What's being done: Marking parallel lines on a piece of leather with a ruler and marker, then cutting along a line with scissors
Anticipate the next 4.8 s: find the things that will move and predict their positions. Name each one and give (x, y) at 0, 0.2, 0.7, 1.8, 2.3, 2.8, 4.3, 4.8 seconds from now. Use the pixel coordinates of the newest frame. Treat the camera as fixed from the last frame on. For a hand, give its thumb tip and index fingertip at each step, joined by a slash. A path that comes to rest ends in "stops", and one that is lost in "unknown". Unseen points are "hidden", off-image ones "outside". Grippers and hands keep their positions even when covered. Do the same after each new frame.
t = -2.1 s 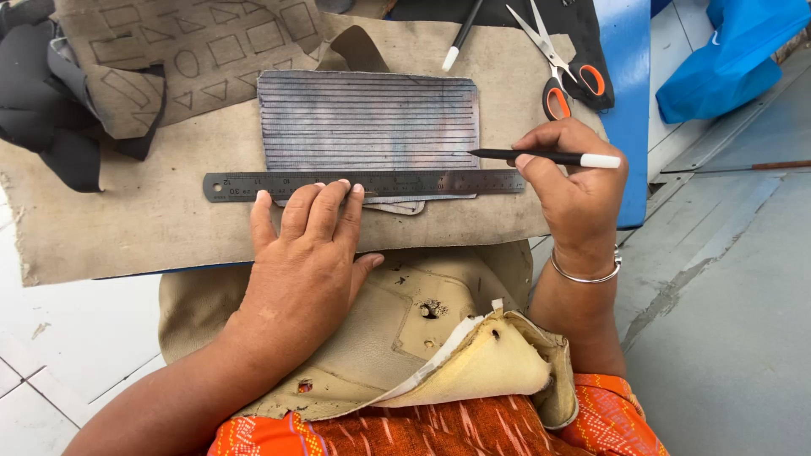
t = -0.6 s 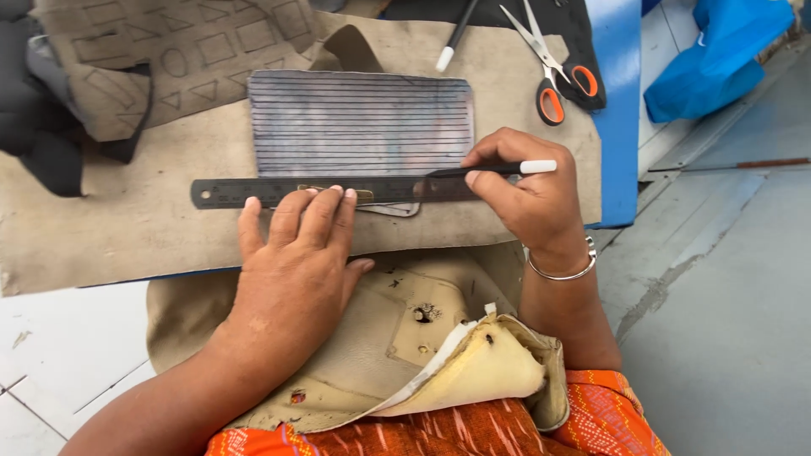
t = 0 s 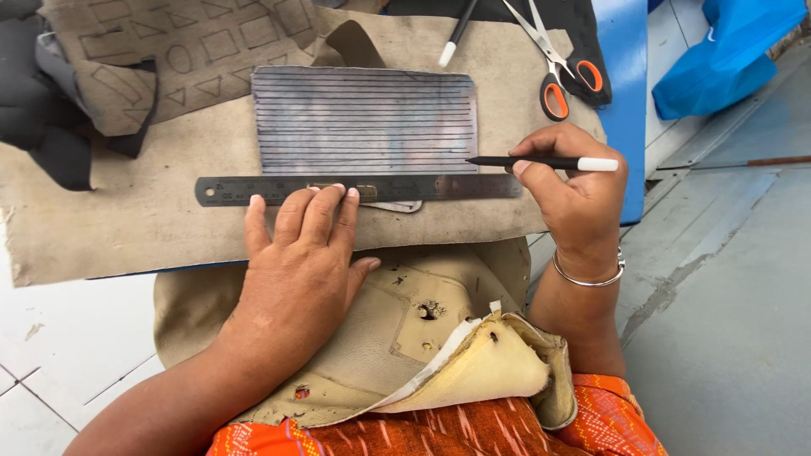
black marker with white cap: (542, 162) (489, 159) (332, 160) (541, 174) (491, 164) (329, 168) (539, 174) (354, 171)
left hand: (373, 262)/(351, 195) (375, 263)/(351, 195) (373, 265)/(352, 201) (368, 264)/(350, 198) (372, 272)/(351, 201) (370, 270)/(351, 204) (369, 274)/(348, 204) (371, 278)/(349, 207)
right hand: (522, 166)/(518, 157) (464, 163)/(461, 153) (320, 170)/(311, 159) (524, 178)/(520, 173) (467, 170)/(464, 158) (315, 178)/(306, 169) (515, 174)/(513, 165) (335, 179)/(328, 168)

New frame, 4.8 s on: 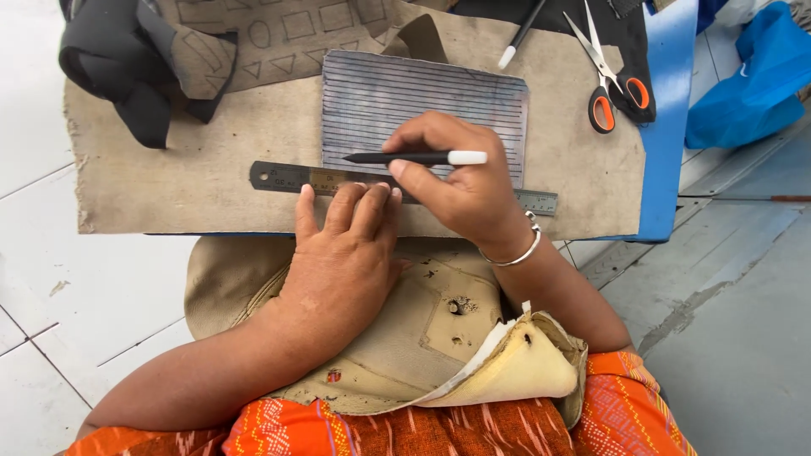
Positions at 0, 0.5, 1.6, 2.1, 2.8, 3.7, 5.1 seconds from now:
black marker with white cap: (416, 158) (384, 162) (567, 187) (482, 174) (392, 170) (569, 181) (504, 188)
steel ruler: (404, 190) (404, 191) (395, 190) (395, 195) (401, 196) (396, 196) (389, 200)
left hand: (405, 267)/(395, 196) (399, 258)/(394, 205) (400, 267)/(391, 197) (402, 275)/(391, 200) (400, 271)/(391, 215) (399, 275)/(387, 203) (393, 281)/(386, 205)
right hand: (397, 164)/(391, 152) (371, 171)/(363, 160) (549, 189)/(542, 184) (457, 177)/(453, 167) (380, 179)/(372, 170) (547, 182)/(543, 173) (484, 190)/(481, 185)

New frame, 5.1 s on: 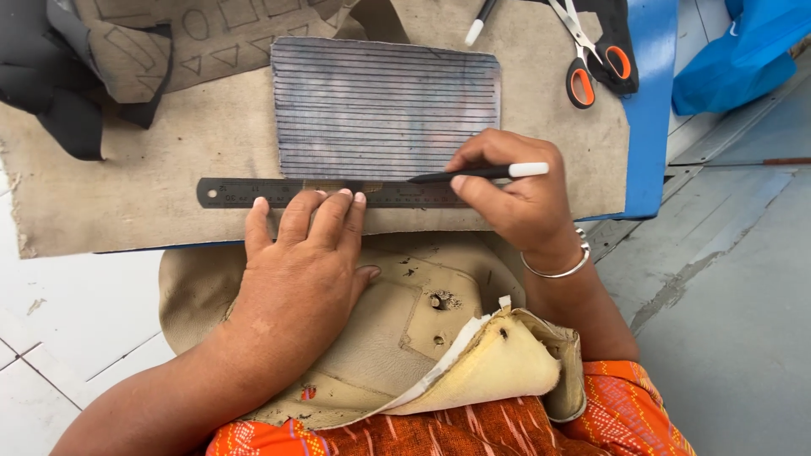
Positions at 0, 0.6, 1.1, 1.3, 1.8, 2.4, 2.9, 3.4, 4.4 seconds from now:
black marker with white cap: (479, 174) (516, 177) (470, 202) (535, 217) (629, 154) (525, 113) (549, 96) (547, 101) (542, 107)
steel ruler: (361, 194) (392, 185) (400, 181) (405, 187) (539, 51) (472, 72) (461, 76) (447, 80) (457, 88)
gray lined leather piece: (388, 113) (390, 95) (395, 93) (392, 98) (396, 87) (376, 107) (375, 114) stops
left hand: (373, 277)/(357, 200) (378, 221)/(368, 184) (369, 135)/(343, 94) (332, 108)/(302, 70) (461, 123)/outside (425, 159)/(428, 118) (461, 156)/(455, 83) (469, 154)/(432, 64) (467, 145)/(442, 48)
right hand: (458, 177)/(454, 173) (492, 172)/(484, 141) (459, 205)/(452, 194) (509, 212)/(504, 204) (573, 161)/(607, 132) (501, 114)/(512, 90) (541, 77)/(527, 54) (536, 89)/(527, 60) (546, 95)/(531, 69)

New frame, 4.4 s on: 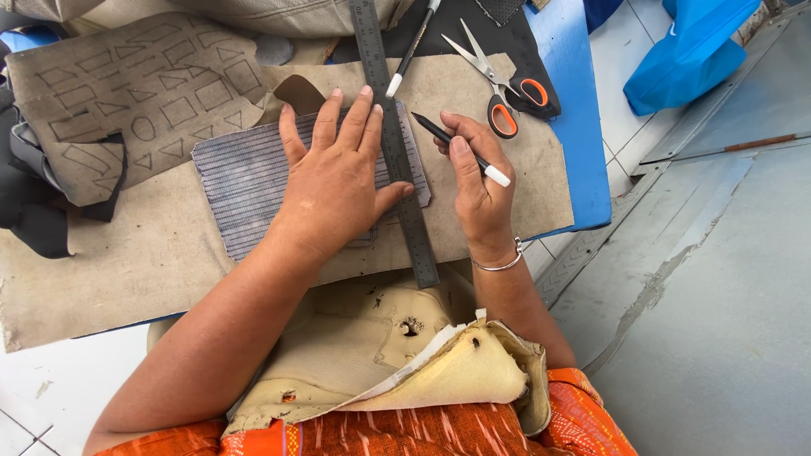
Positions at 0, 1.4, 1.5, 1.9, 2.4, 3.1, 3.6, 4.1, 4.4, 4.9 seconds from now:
black marker with white cap: (461, 149) (443, 141) (442, 141) (444, 144) (442, 144) (468, 197) (475, 214) (477, 180) (439, 153) (429, 144)
right hand: (461, 140)/(446, 119) (437, 146)/(429, 120) (436, 147)/(429, 121) (438, 148)/(428, 124) (436, 149)/(427, 124) (460, 197)/(447, 186) (470, 216)/(453, 207) (466, 178)/(464, 153) (431, 158)/(430, 137) (423, 151)/(422, 128)

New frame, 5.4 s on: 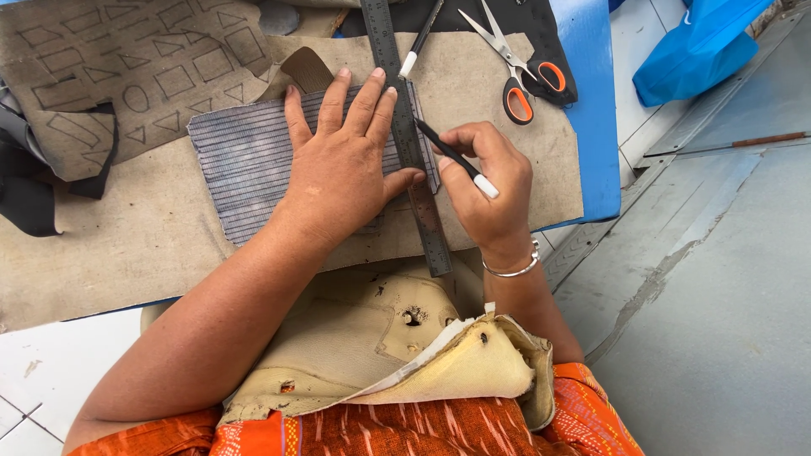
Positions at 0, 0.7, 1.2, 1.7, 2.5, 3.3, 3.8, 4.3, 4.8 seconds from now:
black marker with white cap: (456, 157) (486, 218) (448, 128) (445, 121) (435, 127) (447, 128) (452, 156) (473, 216) (446, 136)
right hand: (445, 157)/(445, 142) (479, 221)/(469, 214) (441, 132)/(439, 110) (437, 124)/(437, 101) (429, 130)/(427, 108) (438, 127)/(434, 111) (444, 156)/(440, 147) (464, 218)/(460, 211) (437, 138)/(436, 119)

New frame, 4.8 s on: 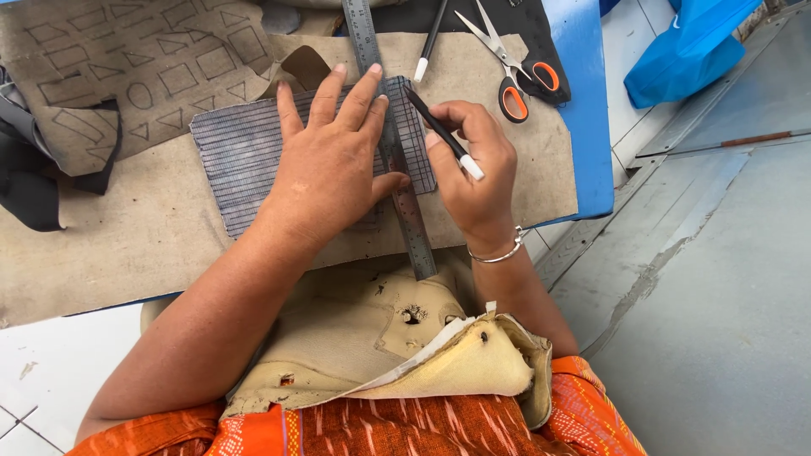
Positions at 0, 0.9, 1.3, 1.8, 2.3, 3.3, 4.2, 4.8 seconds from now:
black marker with white cap: (444, 132) (426, 125) (440, 154) (463, 200) (482, 174) (425, 134) (467, 213) (426, 128)
right hand: (435, 133)/(434, 115) (420, 128)/(419, 108) (431, 154)/(427, 144) (455, 200)/(449, 193) (470, 170)/(467, 161) (418, 137)/(418, 121) (458, 211)/(451, 210) (419, 129)/(417, 113)

